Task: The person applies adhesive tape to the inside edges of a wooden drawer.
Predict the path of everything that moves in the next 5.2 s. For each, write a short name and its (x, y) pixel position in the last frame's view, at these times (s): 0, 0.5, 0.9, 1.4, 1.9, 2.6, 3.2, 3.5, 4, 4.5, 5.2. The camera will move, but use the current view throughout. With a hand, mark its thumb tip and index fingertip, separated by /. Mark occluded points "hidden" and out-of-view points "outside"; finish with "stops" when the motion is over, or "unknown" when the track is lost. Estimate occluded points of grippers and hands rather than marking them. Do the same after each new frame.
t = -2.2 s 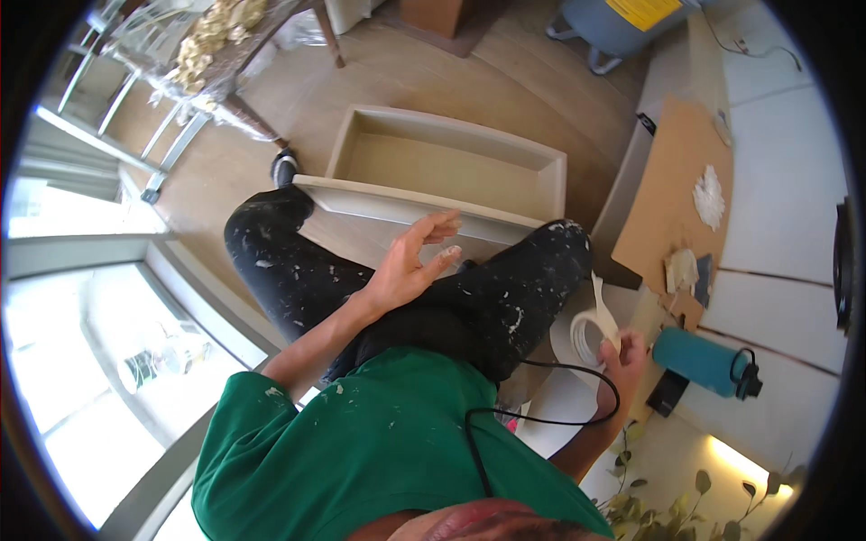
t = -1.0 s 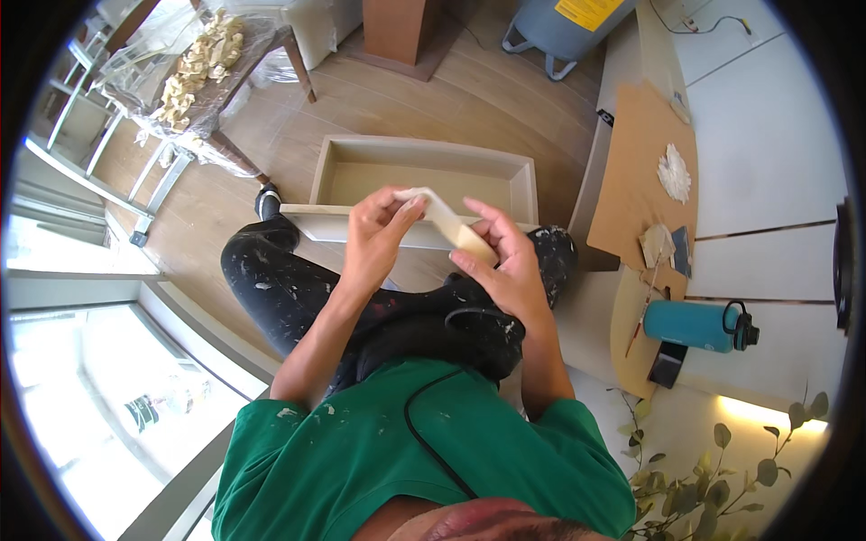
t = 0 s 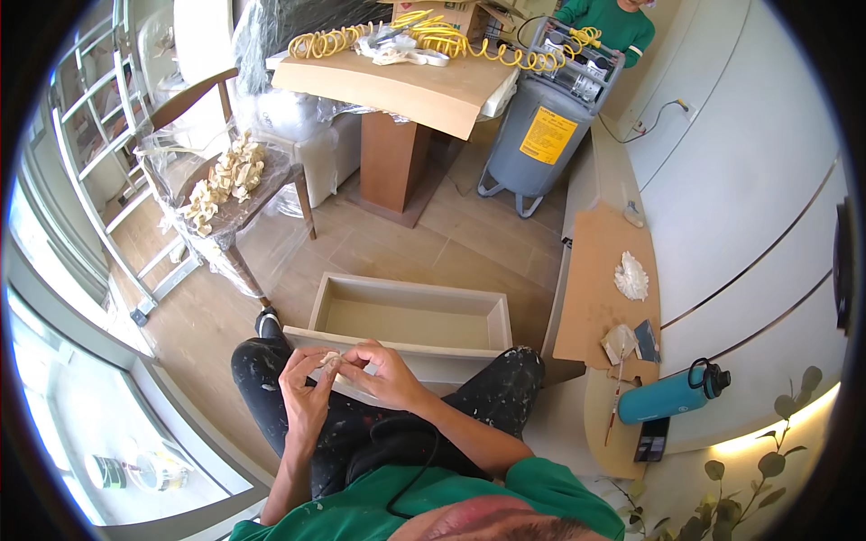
roll of beige masking tape: (346, 377) (352, 379) (348, 371) (427, 365) (454, 376) (453, 379) (452, 377) (453, 378) (455, 379) (452, 376) (447, 382)
left hand: (334, 363)/(332, 359) (343, 363)/(341, 365) (331, 348)/(333, 354) (207, 351)/(213, 346) (230, 401)/(239, 419) (230, 395)/(235, 401) (223, 395)/(229, 407) (228, 399)/(233, 406) (223, 399)/(226, 395) (193, 219)/(190, 226) (210, 158)/(209, 157)
right hand: (338, 371)/(339, 367) (348, 374)/(354, 372) (344, 369)/(346, 366) (430, 352)/(434, 332) (461, 373)/(467, 357) (459, 378)/(460, 360) (457, 377)/(459, 361) (458, 377)/(460, 361) (457, 379)/(459, 363) stops

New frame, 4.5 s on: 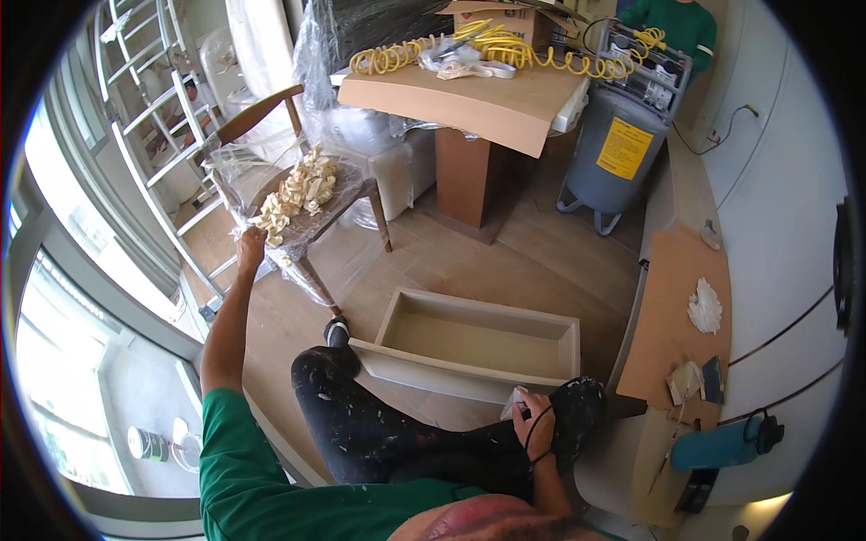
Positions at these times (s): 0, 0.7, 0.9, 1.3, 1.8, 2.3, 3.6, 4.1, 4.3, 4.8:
roll of beige masking tape: (516, 404) (510, 409) (514, 404) (515, 404) (518, 404) (526, 402) (485, 399) (481, 393) (459, 386) (379, 276)
left hand: (270, 231)/(267, 236) (288, 173)/(287, 171) (293, 174)/(288, 172) (291, 171)/(285, 164) (340, 191)/(325, 169) (453, 361)/(451, 338) (483, 384)/(489, 369) (485, 381)/(490, 365) (455, 362)/(458, 355) (371, 259)/(372, 256)
right hand: (519, 406)/(523, 391) (518, 409)/(522, 396) (521, 411)/(524, 397) (519, 410)/(523, 397) (520, 406)/(526, 391) (522, 404)/(530, 387) (492, 399)/(495, 380) (509, 383)/(530, 356) (526, 374)/(548, 346) (525, 389)/(530, 360)

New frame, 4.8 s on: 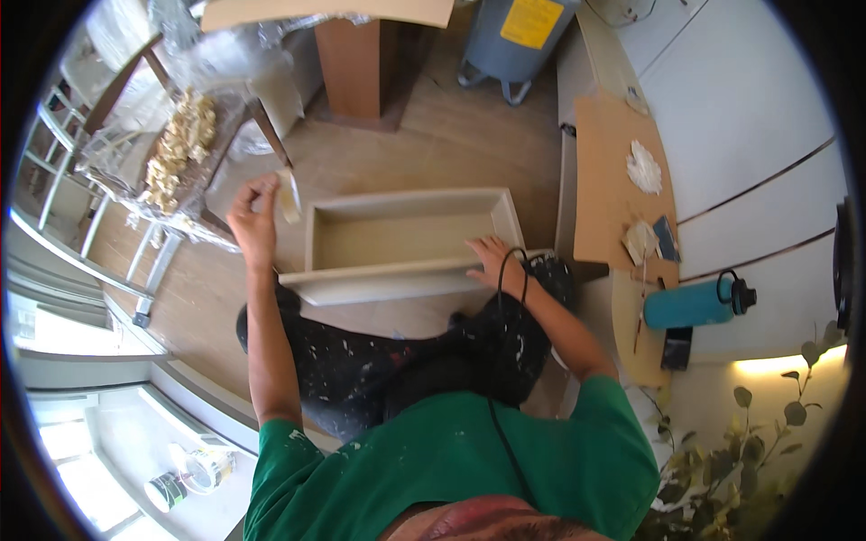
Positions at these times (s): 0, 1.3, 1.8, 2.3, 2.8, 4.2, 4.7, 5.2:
roll of beige masking tape: (288, 197) (272, 223) (273, 226) (269, 245) (277, 232) (295, 219) (300, 226) (327, 234)
light wooden drawer: (410, 243) (439, 246) (449, 233) (439, 231) (430, 213) stops
left hand: (274, 182)/(274, 179) (232, 201)/(234, 199) (234, 204)/(236, 202) (232, 215)/(233, 212) (237, 207)/(237, 205) (272, 212)/(270, 210) (272, 203)/(271, 200) (305, 202)/(303, 198)
right hand: (473, 274)/(470, 242) (508, 222)/(501, 223) (474, 228)/(498, 214) (479, 230)/(499, 207) (467, 205)/(484, 178) (417, 176)/(419, 150) (472, 276)/(486, 249) (479, 312)/(487, 308)

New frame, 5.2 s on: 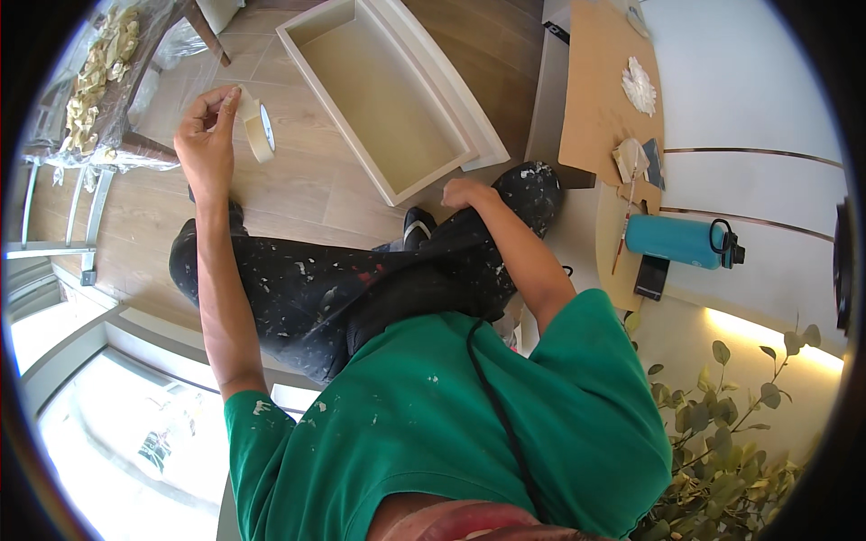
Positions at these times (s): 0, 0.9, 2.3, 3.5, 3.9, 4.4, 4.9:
roll of beige masking tape: (260, 131) (278, 121) (249, 129) (190, 171) (175, 218) (170, 230) (174, 226)
light wooden drawer: (387, 97) (387, 111) (389, 85) (382, 114) stops
left hand: (230, 96)/(229, 91) (260, 102)/(259, 93) (246, 106)/(243, 96) (155, 141)/(156, 136) (134, 239)/(134, 232) (131, 251)/(131, 251) (144, 242)/(144, 243)
right hand: (438, 207)/(446, 201) (442, 166)/(456, 166) (364, 147)/(368, 134) (337, 33)/(340, 39) (324, 66)/(319, 79) (314, 63)/(301, 71) (310, 81)/(295, 100)

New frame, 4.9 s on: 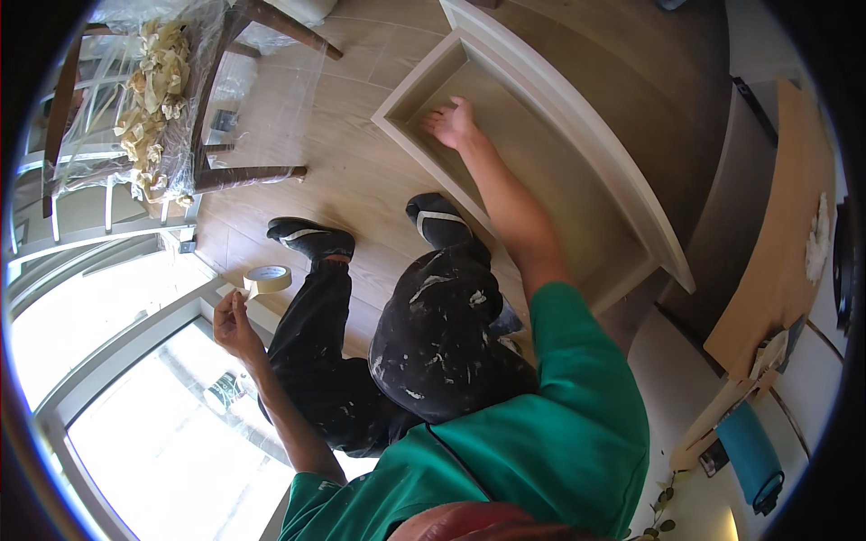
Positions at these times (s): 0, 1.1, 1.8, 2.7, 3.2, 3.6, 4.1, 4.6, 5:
roll of beige masking tape: (268, 279) (291, 276) (346, 440) (335, 481) (300, 395) (356, 199) (395, 152) (359, 190) (386, 173)
left hand: (235, 298)/(235, 294) (243, 286)/(242, 280) (274, 434)/(266, 428) (294, 460)/(219, 428) (307, 394)/(257, 334) (349, 200)/(342, 187) (387, 146)/(388, 126) (361, 160)/(363, 155) (380, 146)/(388, 142)
right hand: (445, 96)/(429, 111) (491, 154)/(490, 146) (421, 289)/(401, 250) (295, 468)/(284, 471) (230, 385)/(216, 372) (430, 51)/(435, 57) (460, 80)/(462, 85) (468, 79)/(476, 82) (469, 77)/(477, 79)

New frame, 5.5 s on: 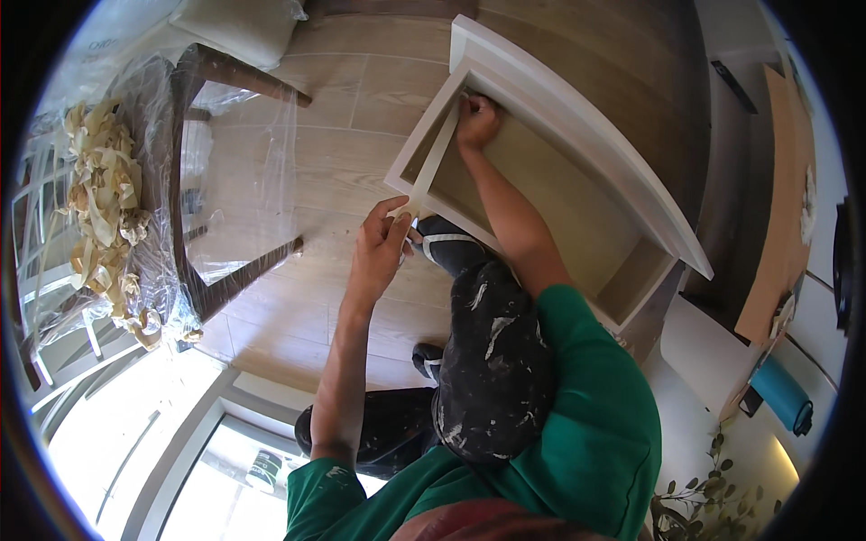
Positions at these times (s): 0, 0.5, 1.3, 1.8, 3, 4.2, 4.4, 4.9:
roll of beige masking tape: (405, 230) (398, 230) (398, 230) (402, 228) (396, 224) (413, 186) (393, 210) (407, 210)
left hand: (406, 217)/(408, 203) (398, 212)/(401, 200) (399, 211)/(402, 200) (405, 214)/(406, 203) (398, 212)/(397, 200) (412, 202)/(408, 184) (403, 226)/(397, 206) (418, 267)/(410, 237)
right hand: (460, 98)/(467, 100) (461, 98)/(466, 102) (462, 98)/(466, 102) (460, 98)/(469, 103) (463, 109)/(467, 96) (455, 92)/(453, 94) (445, 98)/(447, 103) (449, 117)/(455, 125)

